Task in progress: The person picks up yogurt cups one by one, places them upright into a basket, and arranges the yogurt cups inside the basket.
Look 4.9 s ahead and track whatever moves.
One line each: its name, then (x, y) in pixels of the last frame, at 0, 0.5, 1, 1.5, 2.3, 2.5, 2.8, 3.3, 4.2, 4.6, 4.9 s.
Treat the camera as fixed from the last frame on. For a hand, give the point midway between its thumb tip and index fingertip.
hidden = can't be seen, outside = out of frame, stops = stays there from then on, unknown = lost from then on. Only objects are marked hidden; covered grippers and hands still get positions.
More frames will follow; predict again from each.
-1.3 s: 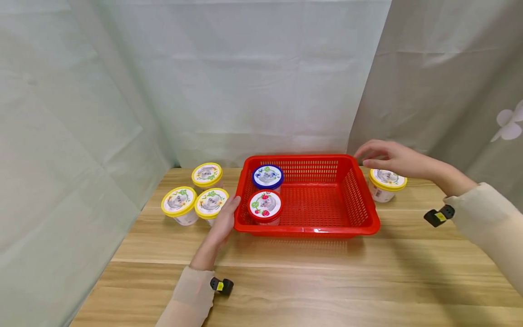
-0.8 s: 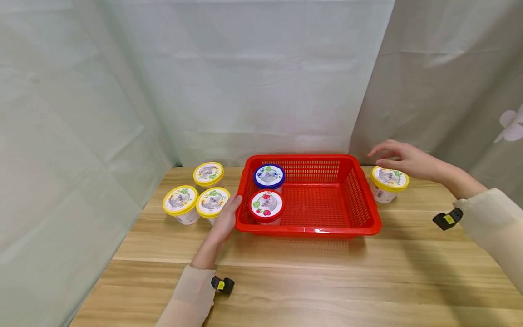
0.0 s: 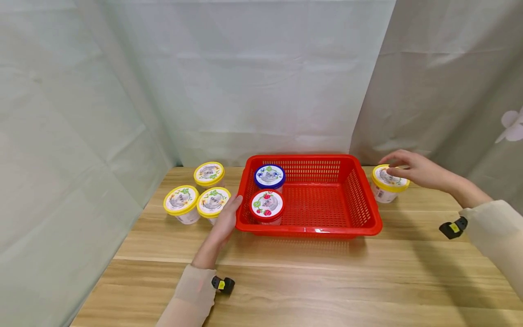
yogurt cup with yellow lid: (388, 183) (388, 183) (388, 183) (388, 183) (388, 183) (388, 183) (389, 183) (389, 183) (386, 177) (385, 174) (384, 171)
right hand: (376, 169) (383, 176) (381, 183) (381, 184) (379, 184) (379, 185) (380, 184) (380, 182) (378, 175) (377, 172) (377, 170)

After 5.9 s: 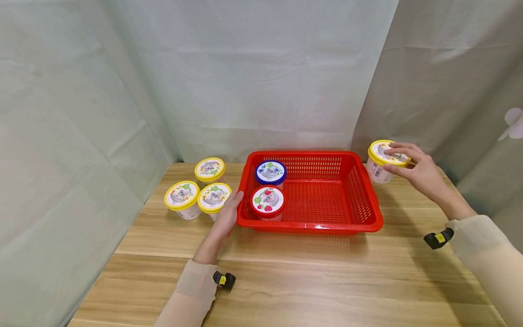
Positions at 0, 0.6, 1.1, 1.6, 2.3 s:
yogurt cup with yellow lid: (386, 161) (386, 155) (378, 150) (364, 147) (345, 143)
right hand: (378, 160) (379, 155) (371, 150) (356, 146) (336, 143)

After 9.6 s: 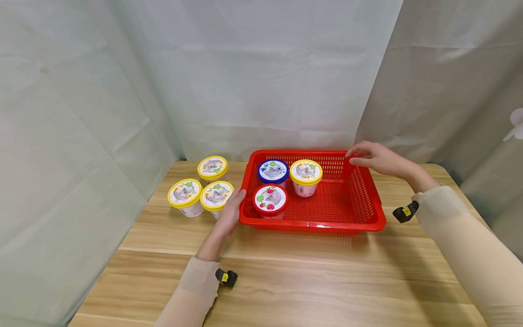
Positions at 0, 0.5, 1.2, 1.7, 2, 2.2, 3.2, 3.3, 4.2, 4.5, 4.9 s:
left hand: (235, 189) (235, 185) (234, 183) (234, 178) (232, 175) (231, 172) (232, 167) (231, 167) (223, 172) (220, 175) (216, 181)
right hand: (340, 160) (345, 165) (347, 170) (350, 171) (353, 172) (356, 173) (366, 173) (366, 173) (358, 184) (354, 189) (354, 190)

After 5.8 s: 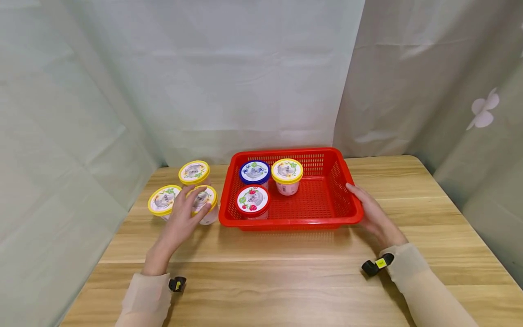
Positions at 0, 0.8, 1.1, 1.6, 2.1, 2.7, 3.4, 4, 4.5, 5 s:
yogurt cup with yellow lid: (204, 204) (205, 207) (205, 209) (205, 208) (205, 207) (206, 207) (205, 207) (197, 199) (198, 185) (211, 179)
left hand: (199, 199) (201, 207) (201, 210) (201, 210) (201, 209) (203, 208) (202, 208) (191, 201) (192, 189) (205, 180)

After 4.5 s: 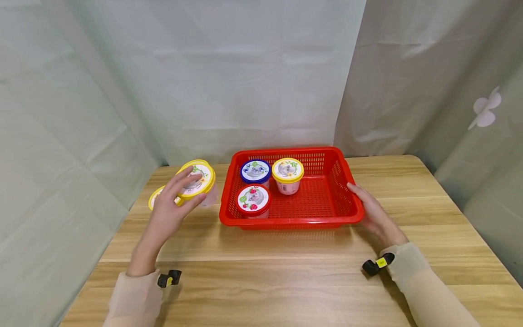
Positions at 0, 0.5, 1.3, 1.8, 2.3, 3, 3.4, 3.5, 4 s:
yogurt cup with yellow lid: (199, 184) (212, 178) (234, 177) (248, 176) (258, 175) (269, 176) (274, 171) (277, 169) (283, 162)
left hand: (193, 188) (205, 179) (228, 178) (244, 178) (255, 178) (267, 178) (272, 172) (274, 170) (280, 160)

